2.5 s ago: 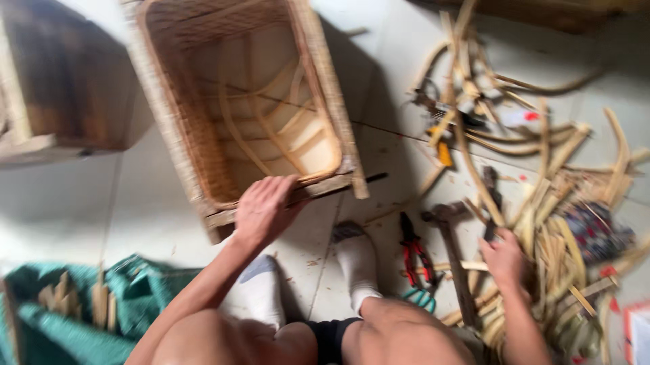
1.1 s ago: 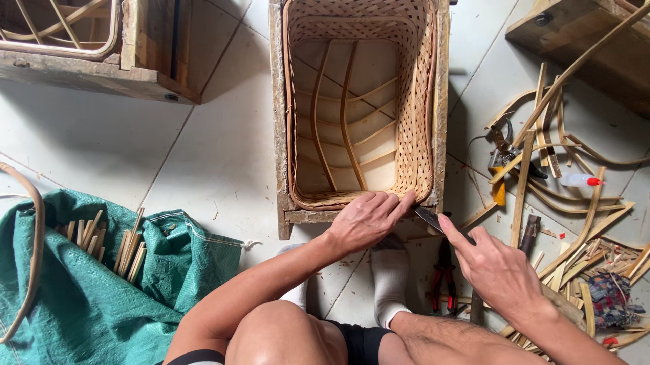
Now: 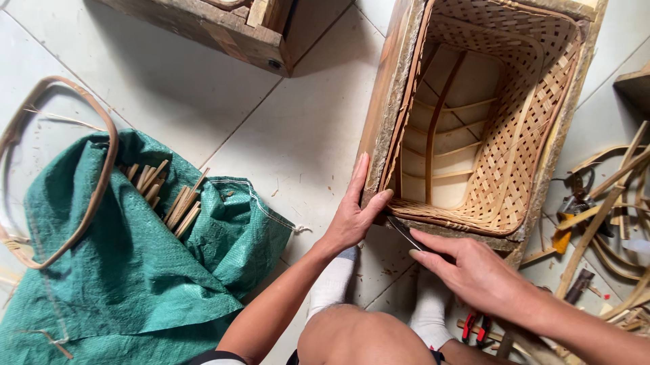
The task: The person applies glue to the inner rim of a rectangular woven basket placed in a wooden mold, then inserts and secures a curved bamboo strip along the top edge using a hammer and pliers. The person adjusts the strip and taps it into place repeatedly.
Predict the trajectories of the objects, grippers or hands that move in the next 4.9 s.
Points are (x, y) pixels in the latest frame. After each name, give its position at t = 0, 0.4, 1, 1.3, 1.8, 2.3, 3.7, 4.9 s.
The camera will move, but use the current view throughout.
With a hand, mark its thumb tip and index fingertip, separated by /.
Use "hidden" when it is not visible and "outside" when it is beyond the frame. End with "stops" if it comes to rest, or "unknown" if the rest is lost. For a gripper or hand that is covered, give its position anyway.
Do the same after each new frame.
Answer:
knife with long wooden handle: (482, 299) (471, 298) (537, 70) (503, 49) (379, 13) outside outside outside
left hand: (386, 194)/(363, 155) (389, 195)/(365, 153) (402, 169)/(391, 130) (402, 175)/(356, 130) (399, 177)/(362, 135) (408, 168)/(355, 124) (478, 22)/outside (424, 65)/(393, 7)
right hand: (416, 259)/(412, 230) (416, 269)/(413, 234) (484, 94)/(448, 80) (457, 96)/(445, 79) (399, 46)/(411, 47) (626, 53)/(625, 40) (631, 52)/(630, 48) outside

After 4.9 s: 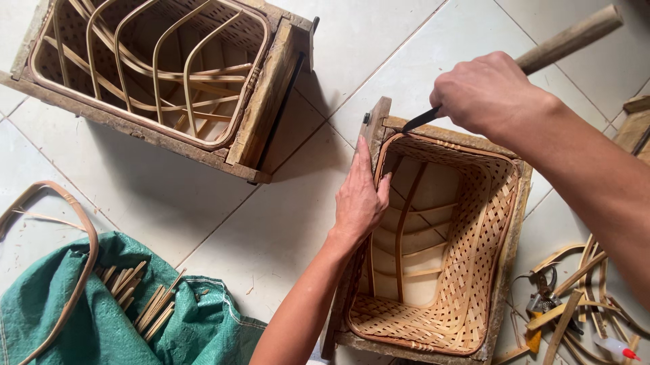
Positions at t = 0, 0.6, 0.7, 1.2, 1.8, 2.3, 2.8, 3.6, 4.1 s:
knife with long wooden handle: (505, 71) (514, 72) (515, 81) (505, 85) (565, 360) outside outside outside (524, 203)
left hand: (387, 176)/(357, 132) (386, 178)/(356, 133) (385, 180)/(355, 133) (385, 182)/(356, 134) (398, 187)/(376, 149) (403, 358)/(429, 330) (404, 354)/(427, 334) (384, 273)/(361, 237) (368, 239)/(370, 201)
right hand: (455, 106)/(455, 107) (455, 109)/(465, 113) (459, 112)/(470, 117) (450, 115)/(454, 112) (536, 299)/(529, 295) outside outside outside (487, 194)/(457, 176)

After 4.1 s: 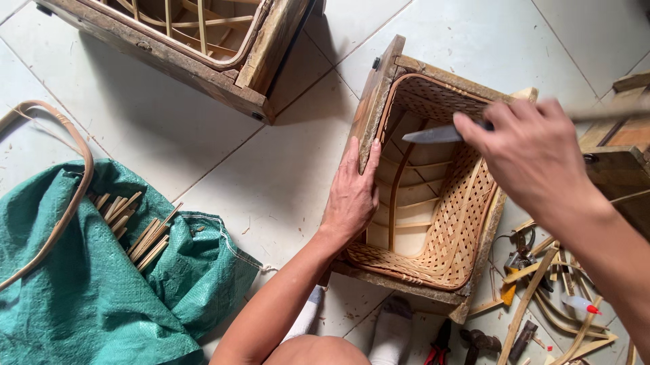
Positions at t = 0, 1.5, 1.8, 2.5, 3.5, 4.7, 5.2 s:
woven basket in wooden mold: (427, 180) (427, 180) (427, 180) (427, 180) (427, 180) (402, 182) (409, 186)
knife with long wooden handle: (528, 122) hidden (528, 338) (490, 352) stops
left hand: (367, 184)/(374, 140) (367, 170)/(350, 133) (386, 188)/(360, 141) (371, 280)/(392, 250) (372, 285)/(371, 261) (360, 172)/(340, 158) (153, 226)/(145, 220)
right hand: (489, 129)/(462, 113) (621, 155)/(620, 151) (526, 300)/(531, 291) (392, 292)/(402, 261) (458, 190)/(451, 188) unknown

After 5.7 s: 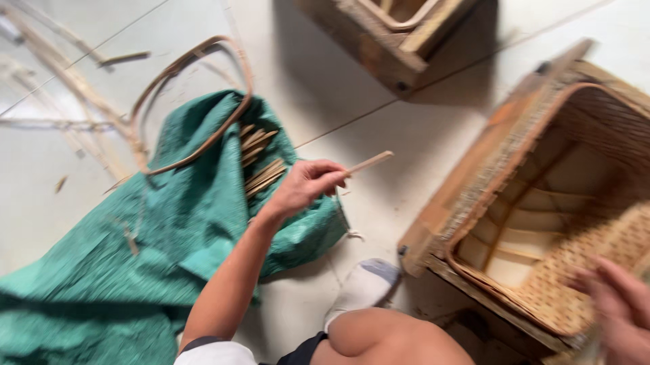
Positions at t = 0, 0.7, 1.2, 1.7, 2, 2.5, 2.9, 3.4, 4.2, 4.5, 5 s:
long curved bamboo rim strip: (340, 175) (487, 287) (420, 314) outside outside (539, 306) (513, 302) (489, 287) (476, 298) (505, 316) (519, 332)
left hand: (342, 175)/(350, 177) (333, 215)/(345, 210) (345, 155)/(343, 124) (550, 269)/(582, 246) (459, 245)/(454, 208) (558, 151)/(607, 103) (519, 165)/(557, 122) (480, 182)/(497, 133) (520, 351)/(510, 343) (523, 292)/(518, 295) (591, 165)/(606, 168)
right hand: (572, 290)/(584, 250) (628, 208)/(621, 198) outside outside outside outside (625, 216)/outside (603, 229)/(649, 210) (602, 254)/(647, 239) (602, 268)/(643, 248) (593, 274)/outside

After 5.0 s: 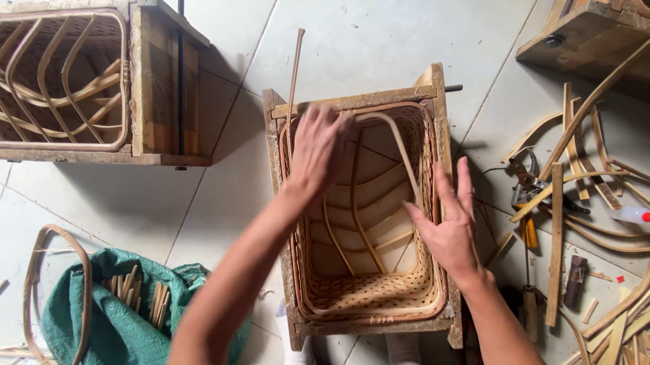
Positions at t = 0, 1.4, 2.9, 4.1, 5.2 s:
long curved bamboo rim strip: (371, 311) (368, 309) (380, 295) (358, 301) (375, 296)
left hand: (338, 119)/(351, 111) (387, 114)/(374, 71) (278, 134)/(255, 94) (273, 143)/(247, 107) (281, 119)/(256, 107)
right hand: (406, 205)/(440, 159) (413, 118)/(426, 103) (311, 298)/(308, 287) (318, 127)/(287, 117) (297, 146)/(308, 142)

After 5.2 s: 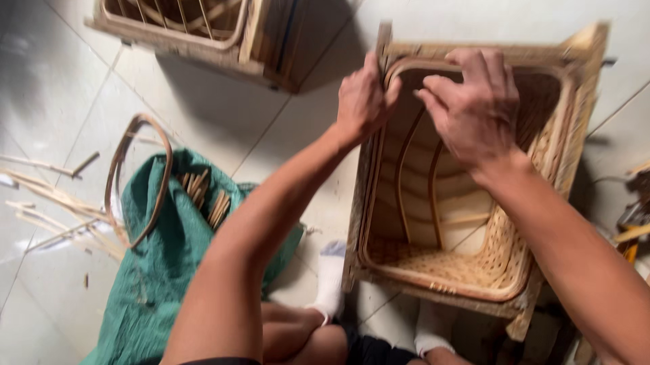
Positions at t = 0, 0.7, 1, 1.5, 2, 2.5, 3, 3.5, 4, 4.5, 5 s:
woven basket in wooden mold: (467, 177) (459, 172) (447, 172) (460, 172) (467, 175) (447, 155) (448, 150) (449, 155) (457, 169) (458, 173) (459, 174)
knife with long wooden handle: (579, 323) (579, 323) (579, 323) (610, 313) outside outside outside outside outside outside outside
long curved bamboo rim strip: (442, 283) (441, 283) (423, 275) (462, 266) (536, 248) (530, 247) (528, 248) (554, 239) (555, 252) (558, 253) (559, 250)
left hand: (397, 78)/(375, 58) (396, 72)/(375, 41) (393, 76)/(387, 52) (360, 91)/(332, 56) (372, 131)/(378, 102) (419, 277)/(432, 244) (423, 280)/(428, 246) (442, 287)/(448, 258) (445, 267)/(427, 251) stops
right hand: (416, 108)/(429, 107) (364, 283)/(369, 249) (482, 277)/(497, 250) (596, 292)/(604, 294) outside/(572, 317) outside/(492, 311) (496, 349)/(494, 304) outside/(547, 329) (502, 360)/(502, 318) (506, 353)/(509, 320) (491, 345)/(490, 306)

